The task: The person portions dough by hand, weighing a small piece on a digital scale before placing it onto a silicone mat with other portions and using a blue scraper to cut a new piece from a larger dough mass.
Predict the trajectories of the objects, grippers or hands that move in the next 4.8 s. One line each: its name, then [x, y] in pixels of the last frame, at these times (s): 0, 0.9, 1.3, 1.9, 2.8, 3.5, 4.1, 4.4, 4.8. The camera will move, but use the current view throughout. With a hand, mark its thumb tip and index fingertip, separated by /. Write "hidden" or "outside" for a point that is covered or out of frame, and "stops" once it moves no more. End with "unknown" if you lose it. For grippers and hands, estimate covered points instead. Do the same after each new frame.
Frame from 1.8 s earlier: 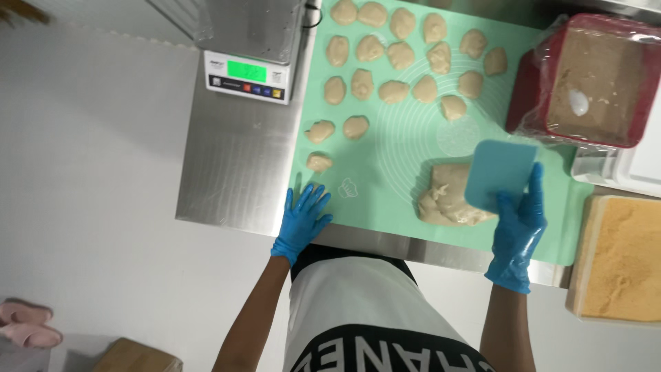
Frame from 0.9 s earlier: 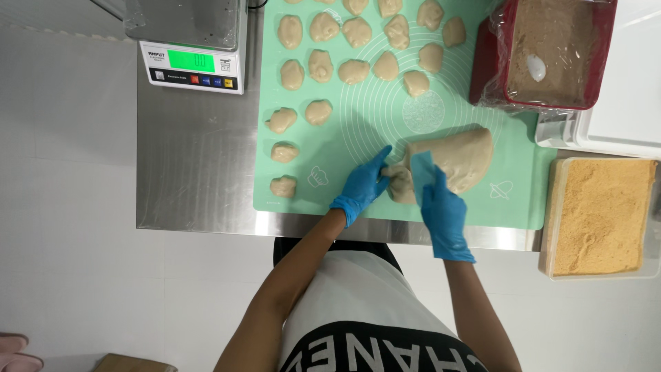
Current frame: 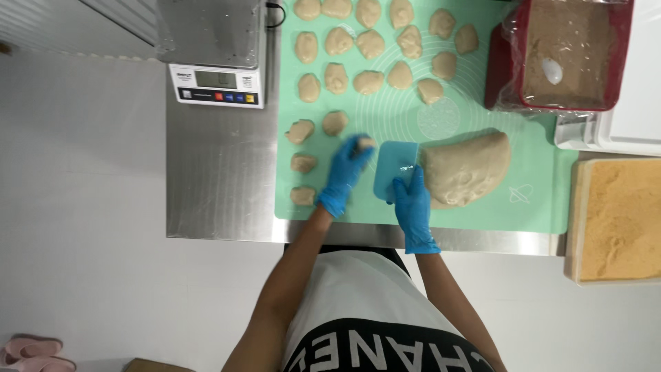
blue plastic dough scraper: [396, 170] [196, 31] [169, 13] [483, 138] [267, 70] [168, 43] [419, 90] [455, 143] [445, 154]
small dough piece: [364, 144] [189, 39] [184, 32] [184, 32] [173, 39] [154, 24] [154, 24] [154, 24] [191, 26]
left hand: [367, 147]/[360, 136] [198, 54]/[184, 44] [160, 94]/[154, 83] [430, 200]/[443, 170] [187, 58]/[170, 59] [176, 66]/[173, 71] [416, 171]/[417, 169] [337, 133]/[339, 119] [198, 33]/[183, 10]
right hand: [400, 183]/[416, 167] [228, 51]/[195, 2] [204, 28]/outside [481, 155]/[516, 117] [284, 81]/[281, 36] [206, 44]/[146, 13] [425, 109]/[448, 62] [459, 156]/[484, 123] [453, 166]/[474, 136]

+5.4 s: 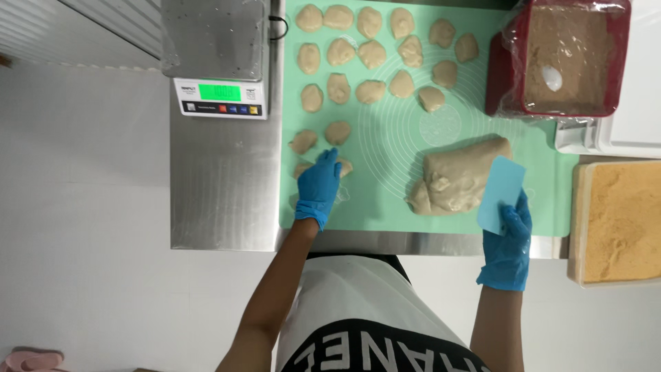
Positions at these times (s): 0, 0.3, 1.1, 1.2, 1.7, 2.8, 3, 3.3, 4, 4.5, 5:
blue plastic dough scraper: [501, 194] [437, 199] [423, 197] [408, 187] [413, 155] outside outside outside [469, 150] [432, 183] [406, 116]
small dough piece: hidden [414, 199] [405, 195] [389, 182] [229, 13] [229, 13] [217, 17] [216, 14] [212, 6] stops
left hand: [339, 163]/[334, 151] [408, 192]/[407, 174] [406, 203]/[404, 179] [396, 189]/[393, 164] [174, 11]/outside [191, 3]/outside [204, 16]/[192, 5] [185, 48]/[175, 42] [426, 175]/[424, 169] [411, 179]/[406, 173] [248, 48]/[227, 43]
right hand: [503, 207]/[506, 181] [447, 206]/[456, 193] [423, 202]/[439, 187] [407, 197]/[416, 181] [416, 161]/[420, 145] [254, 16]/outside [243, 12]/outside [224, 14]/outside [474, 175]/[500, 139] [446, 199]/[457, 169] [417, 140]/[433, 104]

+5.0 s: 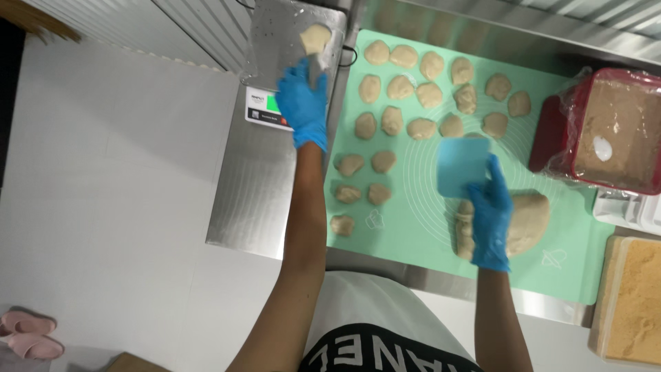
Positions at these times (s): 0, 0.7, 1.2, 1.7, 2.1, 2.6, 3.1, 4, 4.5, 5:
blue plastic dough scraper: [463, 166] [308, 50] [498, 147] [526, 206] [499, 197] [390, 112] [315, 52] [554, 200] [535, 197] [519, 197]
small dough piece: [315, 38] [315, 38] [315, 38] [315, 38] [315, 38] [320, 47] [322, 46] [325, 43] [325, 43] [395, 87]
left hand: [332, 82]/[315, 74] [295, 67]/[290, 66] [449, 206]/[448, 204] [365, 147]/[372, 138] [285, 24]/[289, 5] [307, 61]/[306, 48] [301, 64]/[294, 60] [492, 231]/[488, 223] [349, 94]/[351, 66] [386, 93]/[394, 80]
right hand: [469, 190]/[490, 161] [335, 60]/[315, 28] [505, 173]/[529, 139] [532, 226]/[560, 201] [510, 218]/[531, 193] [407, 130]/[412, 97] [334, 62]/[323, 30] [555, 223]/[586, 197] [541, 218]/[570, 195] [528, 219]/[553, 196]

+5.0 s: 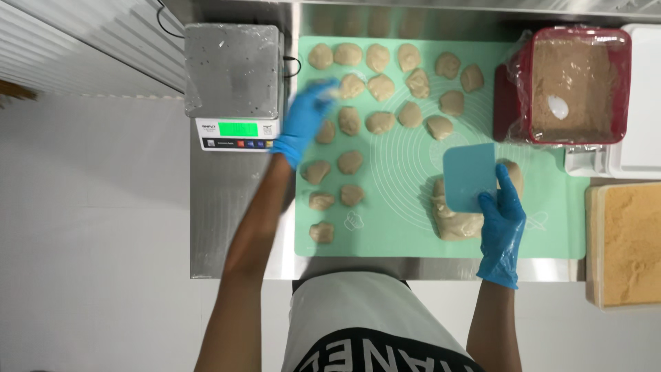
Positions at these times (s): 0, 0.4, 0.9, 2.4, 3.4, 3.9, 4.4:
blue plastic dough scraper: [470, 178] [548, 214] [460, 195] [470, 208] [260, 74] [224, 64] [396, 100]
small dough piece: [332, 94] [358, 124] [385, 154] stops
small dough piece: hidden hidden [444, 192] [238, 79] [229, 73] [229, 70] [229, 66]
left hand: [326, 101]/[330, 87] [401, 177]/[411, 159] [447, 197]/[441, 184] [350, 181]/[352, 165] [232, 84]/[223, 57] [210, 79]/[205, 72] [412, 185]/[418, 180]
right hand: [483, 197]/[501, 170] [538, 233]/[558, 207] [463, 207]/[473, 200] [470, 221]/[478, 206] [281, 98]/[275, 47] [254, 84]/[221, 41] [412, 130]/[433, 81]

